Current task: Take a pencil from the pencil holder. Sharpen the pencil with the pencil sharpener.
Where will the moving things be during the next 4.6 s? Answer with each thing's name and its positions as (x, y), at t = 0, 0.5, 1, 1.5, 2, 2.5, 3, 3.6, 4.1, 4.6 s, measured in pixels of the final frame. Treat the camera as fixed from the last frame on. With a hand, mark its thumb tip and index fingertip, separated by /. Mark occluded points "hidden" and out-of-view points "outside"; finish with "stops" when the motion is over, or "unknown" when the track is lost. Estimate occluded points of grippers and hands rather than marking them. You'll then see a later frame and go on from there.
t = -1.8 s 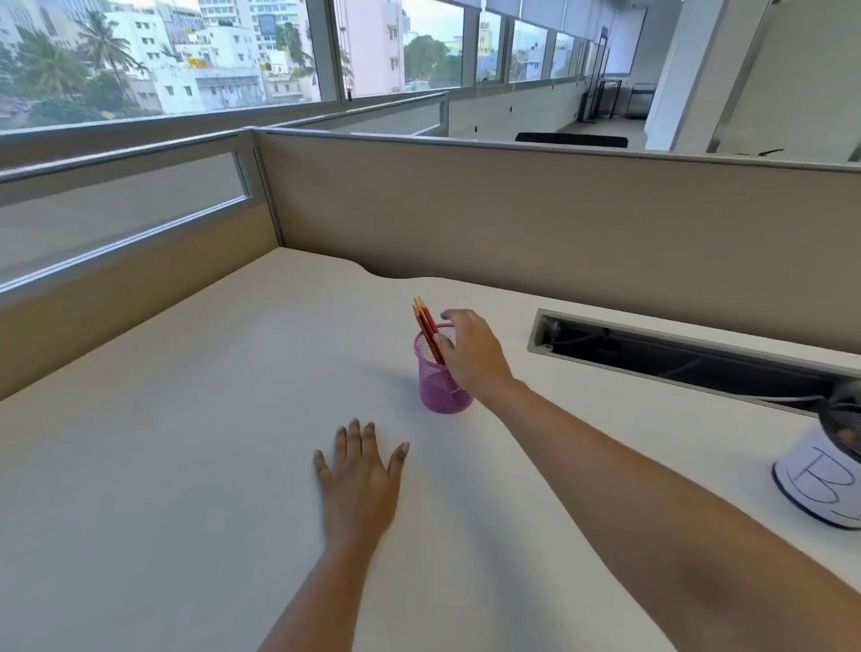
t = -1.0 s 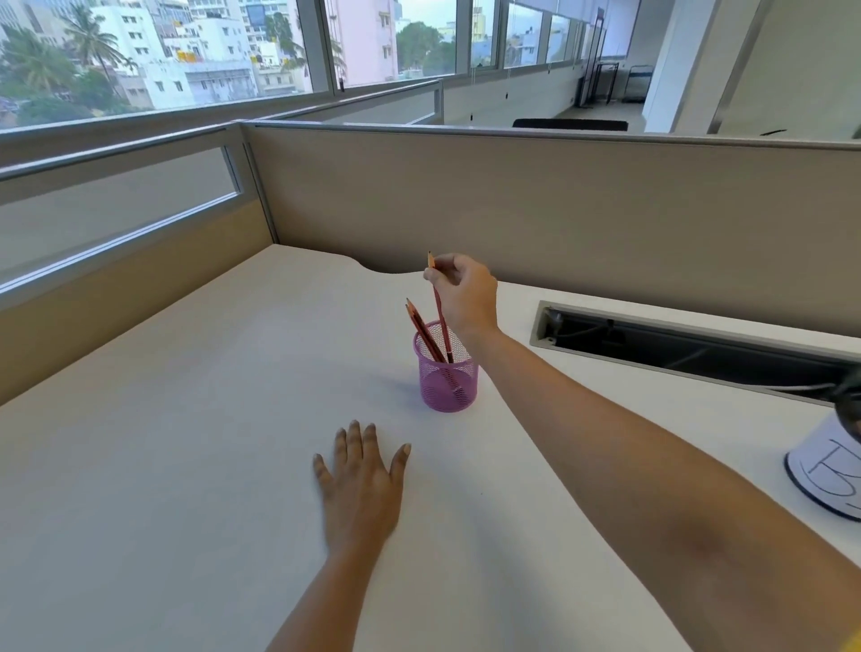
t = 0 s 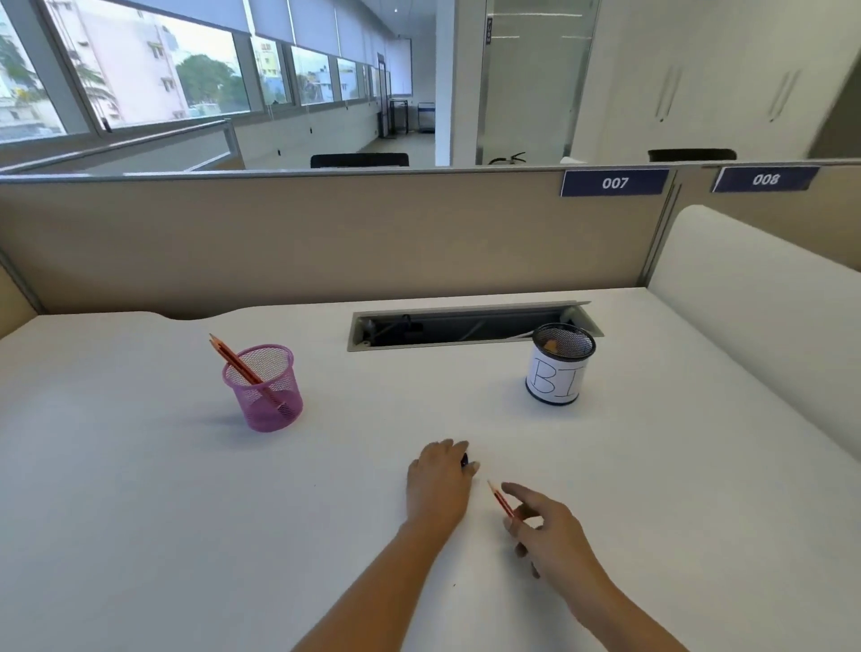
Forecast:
red pencil: (511, 514) (501, 514) (508, 509) (491, 511) (486, 497) (472, 489) (477, 483) (487, 468) (473, 474) (487, 474)
blue pencil sharpener: (464, 461) (466, 482) (470, 486) (469, 485) (448, 469) (439, 453) (442, 453) (438, 438) stops
left hand: (468, 454)/(462, 435) (468, 464)/(455, 460) (470, 459)/(466, 463) (468, 467)/(470, 453) (444, 443)/(446, 433) (440, 427)/(441, 419) (437, 425)/(442, 415) (438, 413)/(433, 403) (428, 412)/(443, 404) (430, 417)/(434, 410)
right hand: (507, 518)/(495, 486) (508, 520)/(488, 498) (514, 513)/(496, 493) (484, 520)/(486, 517) (504, 494)/(495, 519) (474, 498)/(472, 524) (486, 484)/(482, 522) (496, 473)/(492, 499) (478, 475)/(473, 518) (489, 484)/(496, 501)

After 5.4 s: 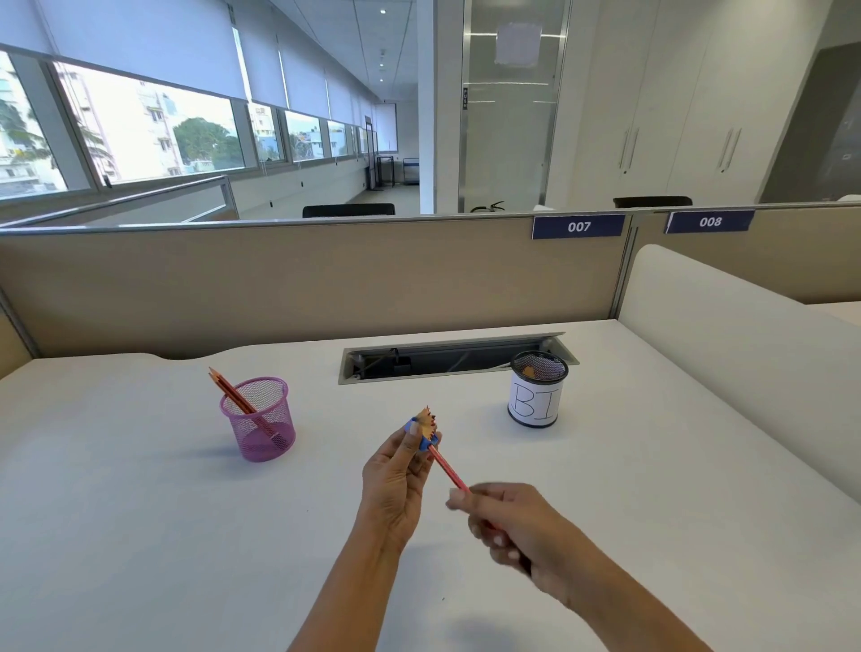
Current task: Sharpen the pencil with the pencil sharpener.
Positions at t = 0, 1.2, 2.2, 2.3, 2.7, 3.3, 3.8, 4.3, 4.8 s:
red pencil: (460, 485) (469, 476) (470, 476) (467, 471) (453, 473) (468, 465) (452, 476) (461, 466) (456, 480)
right hand: (451, 490)/(453, 510) (469, 478)/(481, 514) (468, 479)/(475, 501) (459, 489)/(476, 520) (458, 473)/(454, 506) (470, 468)/(474, 507) (449, 477)/(451, 502) (461, 498)/(465, 501) (455, 477)/(453, 496)

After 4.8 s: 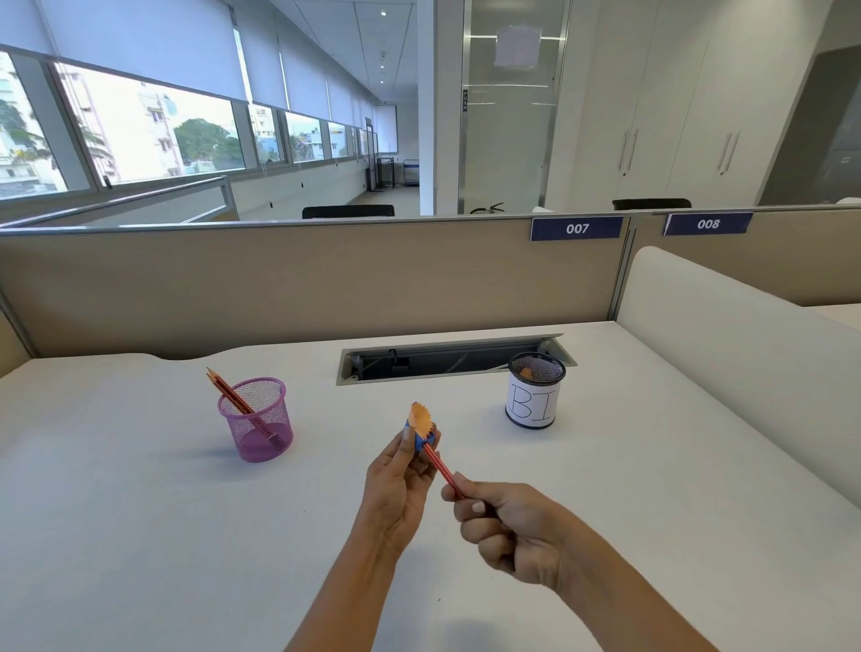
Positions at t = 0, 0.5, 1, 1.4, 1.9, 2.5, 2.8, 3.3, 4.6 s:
red pencil: (452, 481) (464, 467) (455, 478) (463, 474) (452, 475) (467, 473) (455, 479) (453, 480) (468, 481)
left hand: (411, 431)/(428, 421) (416, 430)/(415, 424) (416, 427)/(431, 415) (415, 431)/(421, 422) (415, 437)/(429, 423) (421, 438)/(419, 432) (420, 442)/(423, 430) (416, 438)/(425, 428) (427, 443)/(429, 435)
right hand: (451, 477)/(449, 497) (468, 462)/(468, 506) (449, 476)/(458, 499) (460, 471)/(462, 487) (457, 477)/(457, 507) (470, 460)/(472, 508) (457, 480)/(461, 519) (446, 484)/(448, 498) (459, 483)/(465, 492)

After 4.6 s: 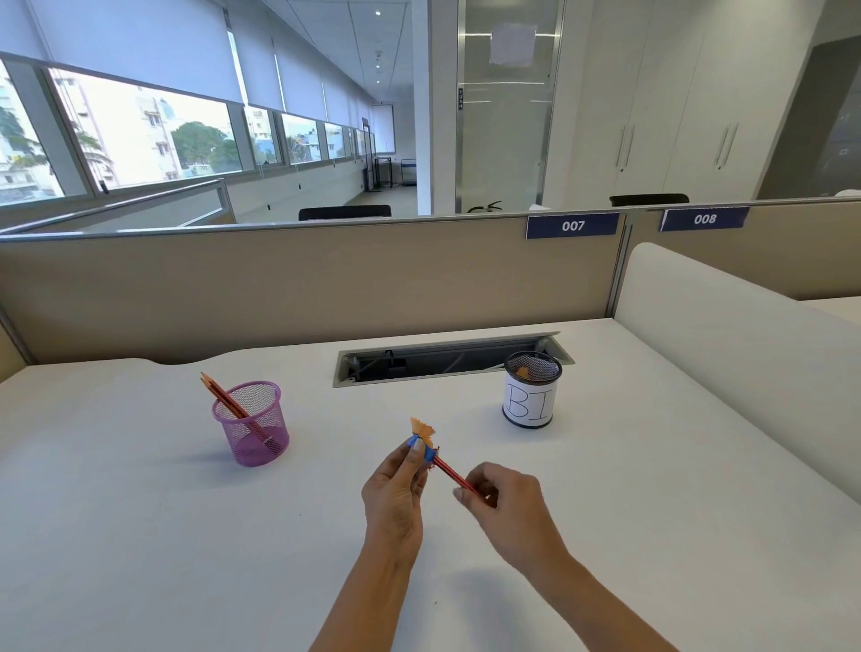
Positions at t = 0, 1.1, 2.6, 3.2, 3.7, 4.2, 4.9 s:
red pencil: (463, 483) hidden (457, 497) (470, 518) (481, 511) (471, 496) (474, 495)
blue pencil sharpener: (424, 450) (435, 460) (436, 463) (414, 462) (426, 489) (449, 517) (425, 510)
left hand: (422, 445)/(424, 437) (424, 455)/(443, 446) (428, 459)/(444, 452) (407, 459)/(418, 449) (436, 497)/(427, 480) (448, 529)/(462, 474) (437, 534)/(448, 506)

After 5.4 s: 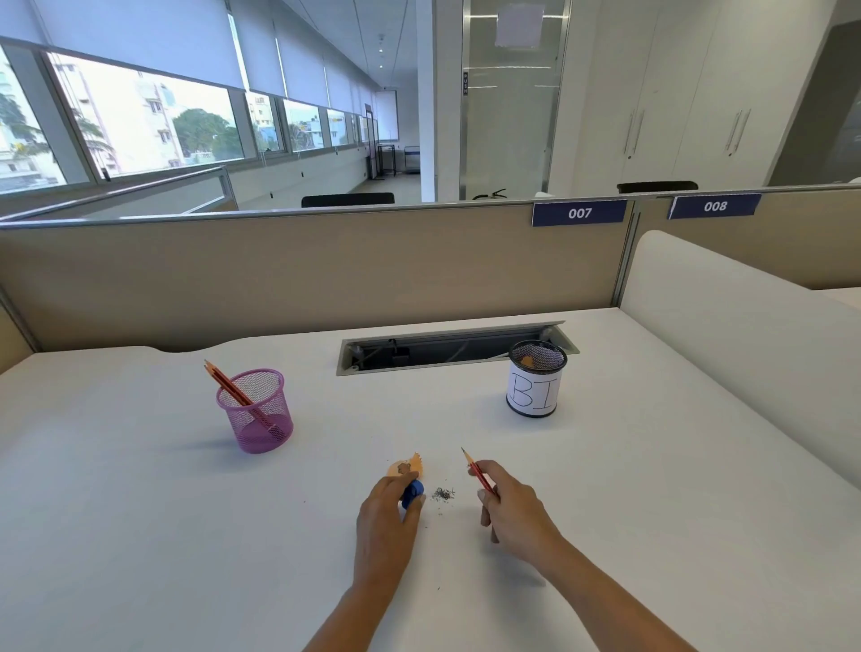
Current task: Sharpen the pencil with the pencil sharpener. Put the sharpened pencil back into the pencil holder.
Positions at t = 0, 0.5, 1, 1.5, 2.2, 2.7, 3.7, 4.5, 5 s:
red pencil: (484, 483) (479, 485) (480, 487) (479, 487) (473, 478) (463, 461) (257, 365) hidden hidden
blue pencil sharpener: (412, 492) (410, 490) (410, 490) (407, 491) (420, 500) (406, 479) (338, 493) (327, 489) (327, 490)
red pencil: hidden hidden hidden hidden hidden hidden hidden (238, 392) (228, 368)
left hand: (418, 493)/(415, 465) (417, 490)/(412, 464) (417, 493)/(415, 471) (416, 498)/(412, 472) (416, 493)/(430, 470) (403, 482)/(411, 457) (347, 504)/(345, 467) (334, 501)/(334, 477) (333, 502)/(326, 480)
right hand: (483, 486)/(466, 473) (465, 481)/(459, 478) (480, 493)/(446, 460) (459, 483)/(472, 495) (457, 469)/(462, 481) (459, 454)/(457, 459) (239, 342)/(249, 345) (206, 361)/(204, 365) (208, 328)/(202, 325)

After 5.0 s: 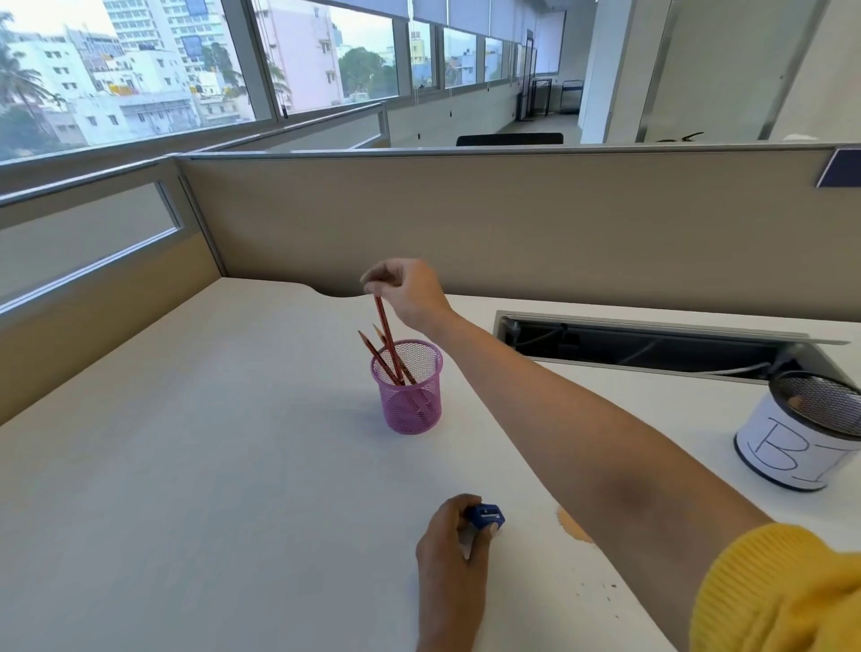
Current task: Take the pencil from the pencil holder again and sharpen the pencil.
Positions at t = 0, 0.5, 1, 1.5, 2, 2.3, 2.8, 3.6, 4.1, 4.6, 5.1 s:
blue pencil sharpener: (486, 516) (484, 517) (500, 523) (603, 553) (615, 554) (603, 539) (621, 532) (622, 536) (640, 534) (609, 517) (617, 518)
red pencil: (387, 336) (582, 450) (653, 614) (678, 631) (699, 644) (675, 600) (692, 643) (684, 602) outside (705, 623) (685, 615)
left hand: (490, 530)/(489, 507) (489, 524)/(486, 500) (500, 529)/(499, 496) (599, 557)/(594, 522) (623, 565)/(617, 527) (601, 523)/(600, 509) (607, 515)/(631, 509) (617, 512)/(629, 517) (627, 516)/(655, 510) (602, 506)/(614, 491) (604, 506)/(632, 493)
right hand: (372, 287)/(366, 282) (550, 345)/(564, 354) (637, 622)/(639, 574) (662, 627)/(698, 627) (648, 626)/(673, 622) outside (694, 637)/outside (702, 596)/(710, 633) (684, 597)/outside (691, 626)/outside (692, 615)/outside

